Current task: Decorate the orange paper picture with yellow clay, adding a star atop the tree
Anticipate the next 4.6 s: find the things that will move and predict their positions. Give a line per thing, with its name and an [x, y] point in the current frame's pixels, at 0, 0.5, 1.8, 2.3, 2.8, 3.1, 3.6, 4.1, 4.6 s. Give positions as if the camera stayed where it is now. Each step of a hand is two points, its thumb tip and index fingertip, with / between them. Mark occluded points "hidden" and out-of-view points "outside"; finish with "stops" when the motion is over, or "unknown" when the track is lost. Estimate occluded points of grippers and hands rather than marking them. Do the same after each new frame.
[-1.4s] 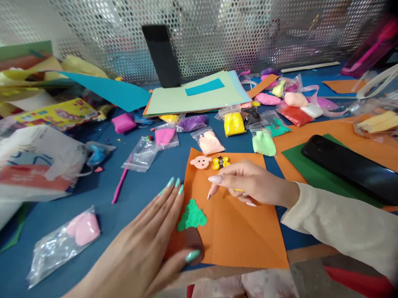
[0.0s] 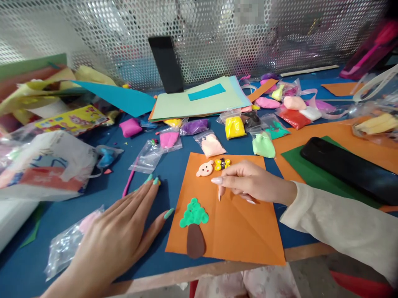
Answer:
small yellow clay piece: hidden [169, 183] [222, 188] [223, 195] [225, 199] [225, 194] [222, 190] [219, 193] hidden
left hand: [165, 213]/[163, 176] [165, 186]/[173, 179] [221, 191]/[225, 182] [223, 198]/[229, 186] [224, 209]/[226, 191] [222, 198]/[226, 186] [217, 189]/[222, 183] [219, 196]/[222, 187] [222, 207]/[226, 190]
right hand: [213, 179]/[222, 198] [211, 186]/[226, 201] [217, 199]/[212, 202] [221, 208]/[224, 208] [218, 216]/[238, 208] [222, 208]/[240, 208] [215, 213]/[231, 202] [214, 217]/[222, 204] [215, 213]/[219, 209]

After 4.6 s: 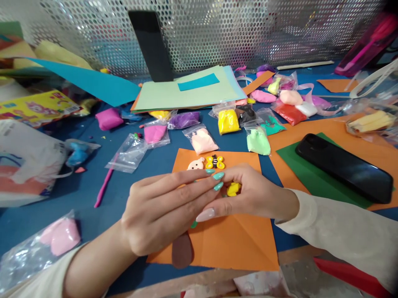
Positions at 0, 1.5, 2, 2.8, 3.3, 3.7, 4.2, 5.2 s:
small yellow clay piece: hidden [213, 183] [218, 191] [210, 199] [218, 203] [208, 202] [212, 189] [213, 197]
spare yellow clay lump: [233, 190] [240, 182] [239, 181] [238, 186] [238, 193] stops
left hand: [210, 214]/[216, 193] [191, 190]/[208, 174] [214, 204]/[214, 181] [204, 189]/[203, 200] [210, 200]/[210, 212] [212, 202]/[208, 209] [204, 185]/[203, 193] [208, 189]/[206, 204]
right hand: [201, 223]/[207, 216] [204, 195]/[218, 202] [212, 199]/[238, 204] [210, 218]/[227, 209] [211, 221]/[230, 218] [207, 224]/[226, 226] [203, 206]/[235, 209] [206, 214]/[236, 209]

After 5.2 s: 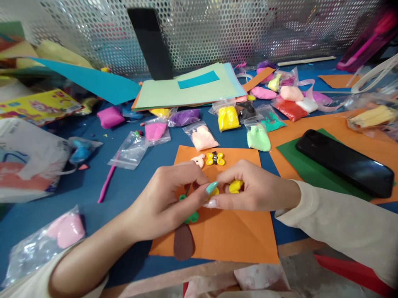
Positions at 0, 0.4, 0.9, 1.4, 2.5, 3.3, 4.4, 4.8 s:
small yellow clay piece: [213, 191] [213, 198] [213, 175] [211, 170] [209, 176] [208, 175] [209, 171] [209, 174]
spare yellow clay lump: [236, 186] [237, 187] [239, 178] [241, 171] [243, 177] stops
left hand: [208, 184]/[206, 199] [208, 187]/[206, 206] [205, 178]/[202, 194] [200, 182]/[203, 167] [197, 179]/[198, 179] [198, 179]/[199, 177] [197, 179]/[194, 186] [199, 186]/[200, 188]
right hand: [206, 208]/[235, 203] [212, 219]/[233, 210] [207, 195]/[219, 199] [210, 178]/[224, 190] [215, 178]/[208, 171] [215, 179]/[211, 169] [213, 176]/[215, 173] [216, 176]/[215, 175]

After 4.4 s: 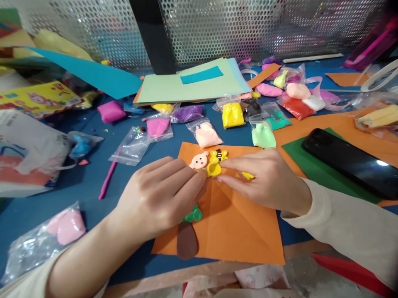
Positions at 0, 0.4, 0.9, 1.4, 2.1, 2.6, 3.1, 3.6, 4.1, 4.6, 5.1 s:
small yellow clay piece: [214, 169] [214, 172] [214, 171] [215, 176] [215, 167] [216, 164] [217, 168] [217, 164] [218, 163] [211, 174] [221, 174]
spare yellow clay lump: [248, 175] [248, 178] hidden hidden [248, 175] [248, 175] [251, 169] stops
left hand: [202, 177]/[199, 184] [203, 184]/[204, 187] [194, 175]/[207, 169] [203, 182]/[207, 178] [207, 173]/[208, 179] [203, 173]/[206, 167] [206, 174]/[211, 169] [207, 173]/[210, 171] [205, 172]/[214, 164] [210, 177]/[215, 173] [202, 174]/[223, 179]
right hand: [218, 174]/[220, 172] [221, 174]/[219, 173] [225, 169]/[223, 176] [224, 173]/[226, 181] [216, 176]/[218, 171] [227, 168]/[223, 176] [228, 166]/[222, 162] [228, 164]/[226, 169] [216, 169]/[218, 168] [219, 174]/[215, 174] [217, 185]/[208, 168]

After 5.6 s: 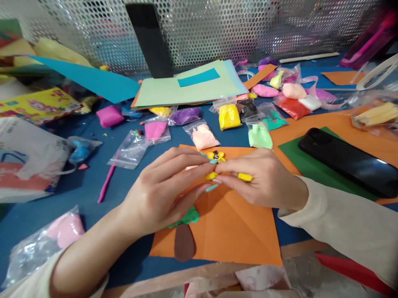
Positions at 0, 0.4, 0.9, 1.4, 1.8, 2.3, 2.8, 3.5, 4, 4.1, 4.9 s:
small yellow clay piece: [211, 175] [204, 158] [208, 165] [212, 168] [205, 150] [209, 171] [213, 168] [203, 157] [209, 172] [210, 174] [210, 184]
spare yellow clay lump: [245, 177] [250, 161] [244, 167] [246, 166] [245, 168] [244, 171] [248, 164] [246, 170] [244, 175] [243, 176] [243, 186]
left hand: [207, 183]/[218, 171] [189, 158]/[197, 159] [206, 173]/[201, 170] [201, 174]/[209, 172] [181, 152]/[190, 137] [201, 171]/[207, 170] [203, 170]/[210, 154] [186, 155]/[192, 153] [208, 177]/[221, 169] [208, 178]/[221, 173] [216, 188]/[232, 181]
right hand: [215, 176]/[214, 178] [217, 162]/[214, 164] [209, 177]/[203, 167] [212, 170]/[212, 175] [219, 150]/[213, 160] [213, 175]/[206, 175] [211, 163]/[206, 169] [208, 167]/[207, 178] [206, 191]/[220, 198] [207, 194]/[212, 197] [203, 214]/[224, 211]

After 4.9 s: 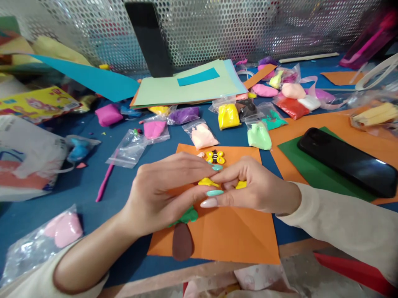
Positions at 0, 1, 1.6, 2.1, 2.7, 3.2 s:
small yellow clay piece: [208, 183] [211, 182] [207, 179] [203, 187] [202, 176] [203, 181]
spare yellow clay lump: [241, 185] [239, 187] [238, 192] [235, 196] [232, 203] hidden
left hand: [214, 187]/[230, 180] [211, 185]/[224, 178] [217, 189]/[220, 165] [217, 192]/[217, 189] [210, 185]/[219, 165] [212, 184]/[204, 186]
right hand: [201, 213]/[221, 210] [199, 200]/[231, 207] [203, 168]/[222, 195] [198, 184]/[224, 208] [195, 184]/[214, 202] [199, 173]/[227, 199]

